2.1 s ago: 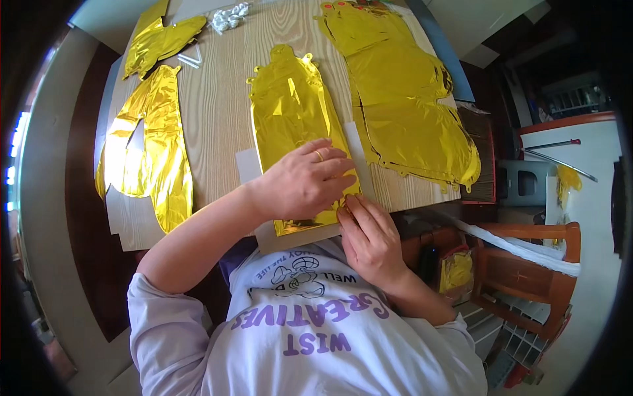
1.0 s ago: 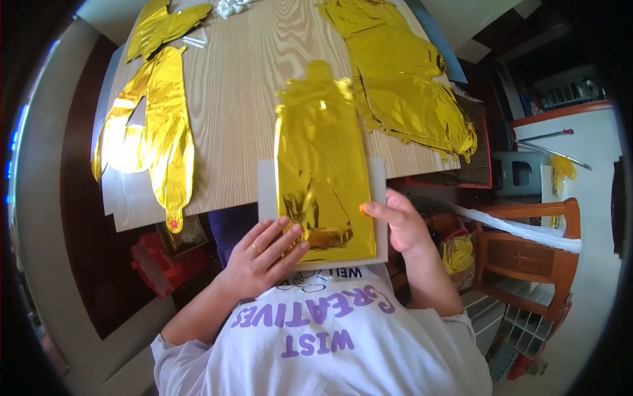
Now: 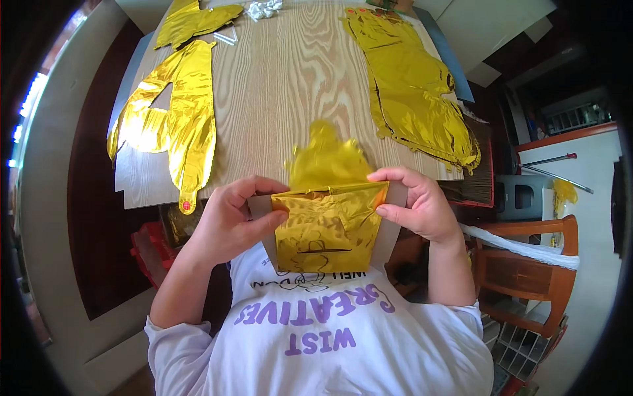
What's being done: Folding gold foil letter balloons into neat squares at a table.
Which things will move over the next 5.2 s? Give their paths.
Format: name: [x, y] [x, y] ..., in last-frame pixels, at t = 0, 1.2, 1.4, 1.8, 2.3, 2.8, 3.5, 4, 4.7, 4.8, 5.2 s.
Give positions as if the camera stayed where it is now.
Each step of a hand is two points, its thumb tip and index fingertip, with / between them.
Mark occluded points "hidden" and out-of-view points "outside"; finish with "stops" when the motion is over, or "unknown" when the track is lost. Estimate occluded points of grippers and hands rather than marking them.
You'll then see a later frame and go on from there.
gold foil letter balloon: [326, 206] [315, 172] [316, 172] [320, 174] [311, 174] [311, 170] [314, 163] [318, 160] [328, 152] stops
gray cardboard backing sheet: [326, 228] [317, 179] [318, 179] [320, 180] [314, 181] [315, 174] [318, 167] [321, 164] [331, 158] stops
left hand: [279, 216]/[284, 196] [272, 151]/[255, 135] [283, 148]/[271, 113] [327, 153]/[334, 117] [323, 131]/[320, 114] [329, 121]/[320, 127] [326, 116]/[321, 115] [326, 115]/[321, 112] [301, 109]/[302, 108] [298, 110]/[300, 108] [292, 112]/[288, 99]
right hand: [380, 214]/[370, 180] [375, 200]/[401, 184] [362, 214]/[382, 191] [366, 204]/[366, 196] [361, 202]/[365, 190] [362, 199]/[368, 184] [369, 191]/[372, 177] [370, 188]/[375, 173] [376, 185]/[380, 174] stops

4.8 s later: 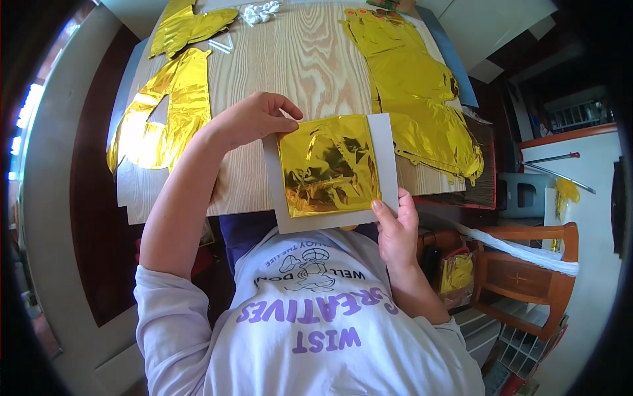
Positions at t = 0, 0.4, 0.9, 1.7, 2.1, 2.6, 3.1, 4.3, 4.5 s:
gold foil letter balloon: [328, 166] [327, 166] [335, 162] [326, 164] [325, 163] [323, 163] [336, 170] [325, 183] [325, 183]
left hand: [297, 125]/[299, 121] [291, 126]/[287, 111] [341, 168]/[324, 121] [335, 171]/[323, 123] [318, 168]/[302, 122] [267, 158]/[254, 115] [337, 154]/[344, 113] [339, 162]/[354, 122] [331, 159]/[345, 120]
right hand: [376, 200]/[381, 187] [373, 198]/[382, 185] [370, 196]/[382, 181] [323, 160]/[335, 116] unknown

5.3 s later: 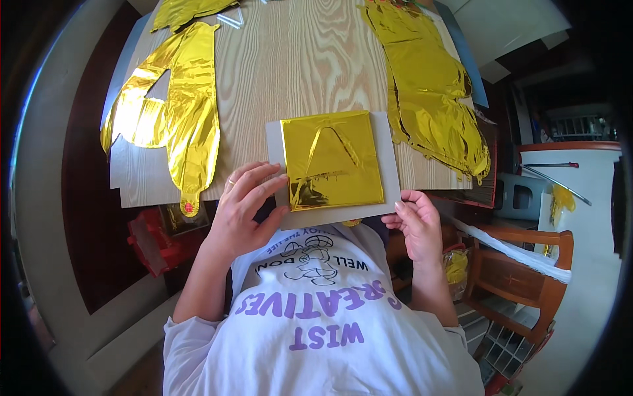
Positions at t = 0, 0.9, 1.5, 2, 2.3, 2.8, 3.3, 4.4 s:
gold foil letter balloon: [331, 161] [323, 151] [310, 132] [321, 11] outside [312, 90] [311, 92] [330, 133]
gray cardboard backing sheet: [332, 167] [326, 160] [313, 141] [325, 139] [309, 127] [320, 147] stops
left hand: [281, 208]/[285, 178] [282, 211]/[288, 169] [266, 195]/[278, 166] [275, 188]/[280, 185] [271, 190]/[275, 147] [289, 95]/[300, 102] [265, 131]/[245, 116] [294, 202]/[300, 177]
right hand: [398, 202]/[397, 195] [363, 198]/[360, 177] [354, 161]/[345, 148] outside outside [362, 82]/[369, 74] [346, 124]/[356, 104] [366, 198]/[363, 170]

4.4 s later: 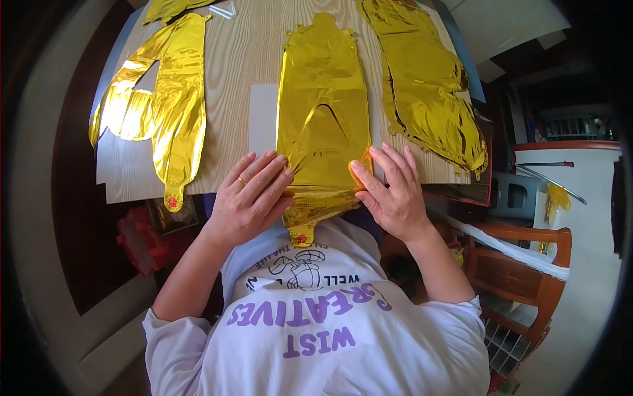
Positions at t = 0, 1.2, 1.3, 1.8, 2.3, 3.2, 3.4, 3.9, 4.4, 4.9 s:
gold foil letter balloon: [321, 124] [325, 116] [325, 117] [322, 112] [320, 113] [311, 111] stops
left hand: [284, 197]/[289, 169] [274, 192]/[284, 179] [274, 190]/[284, 179] [275, 188]/[283, 178] [275, 189]/[281, 180] [274, 192]/[279, 183] [274, 193]/[278, 183] [271, 192]/[276, 183] [268, 189]/[276, 181] [270, 194]/[278, 181]

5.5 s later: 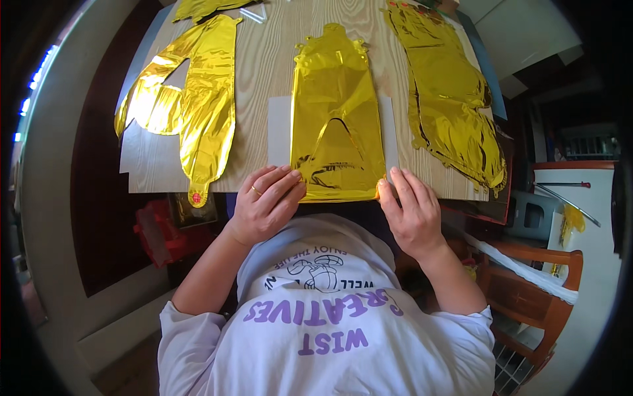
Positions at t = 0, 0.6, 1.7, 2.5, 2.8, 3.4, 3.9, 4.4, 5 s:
gold foil letter balloon: [336, 118] [331, 128] [347, 94] [353, 94] [352, 96] [354, 96] [355, 87] [352, 90] [324, 108]
gray cardboard backing sheet: [332, 142] [332, 142] [332, 142] [332, 142] [332, 142] [332, 142] [332, 142] [332, 142] [387, 79]
left hand: [296, 195]/[303, 186] [292, 202]/[296, 195] [293, 172]/[310, 151] [317, 197]/[341, 164] [275, 206]/[302, 164] [369, 121]/[384, 82] [367, 178]/[373, 120] [347, 198]/[366, 145] [308, 190]/[321, 164]
right hand: [388, 196]/[386, 181] [390, 202]/[388, 187] [398, 171]/[395, 150] [363, 204]/[355, 167] [366, 202]/[356, 166] [364, 205]/[355, 167] [366, 199]/[359, 179] [401, 109]/[406, 85] [412, 55]/[413, 51]

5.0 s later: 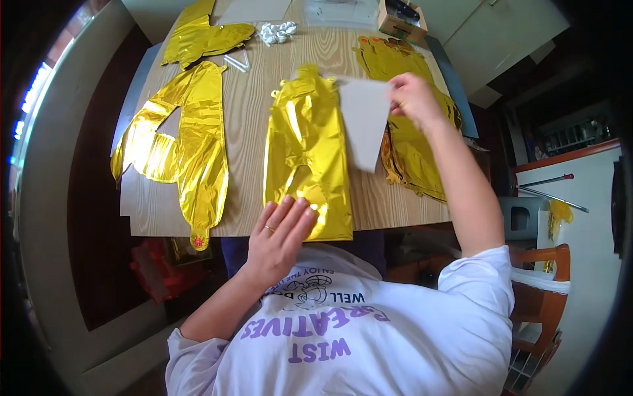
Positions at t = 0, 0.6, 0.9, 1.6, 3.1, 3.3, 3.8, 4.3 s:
gold foil letter balloon: [307, 156] [322, 160] [320, 159] [321, 175] [324, 197] [320, 210] [343, 269] [322, 215]
gray cardboard backing sheet: [361, 124] [327, 204] [322, 207] [327, 213] [324, 230] [321, 239] [344, 277] [324, 223]
left hand: [297, 230]/[307, 208] [320, 244]/[323, 204] [296, 213]/[293, 171] [294, 229]/[297, 190] [281, 192]/[288, 172] [281, 208]/[282, 190] [273, 227]/[264, 230] [277, 186]/[272, 195]
right hand: [383, 95]/[385, 90] [375, 154]/[381, 135] [330, 215]/[335, 169] [361, 177]/[365, 148] [360, 205]/[356, 197] [360, 214]/[361, 208] [394, 215]/[391, 210] [384, 206]/[398, 200]

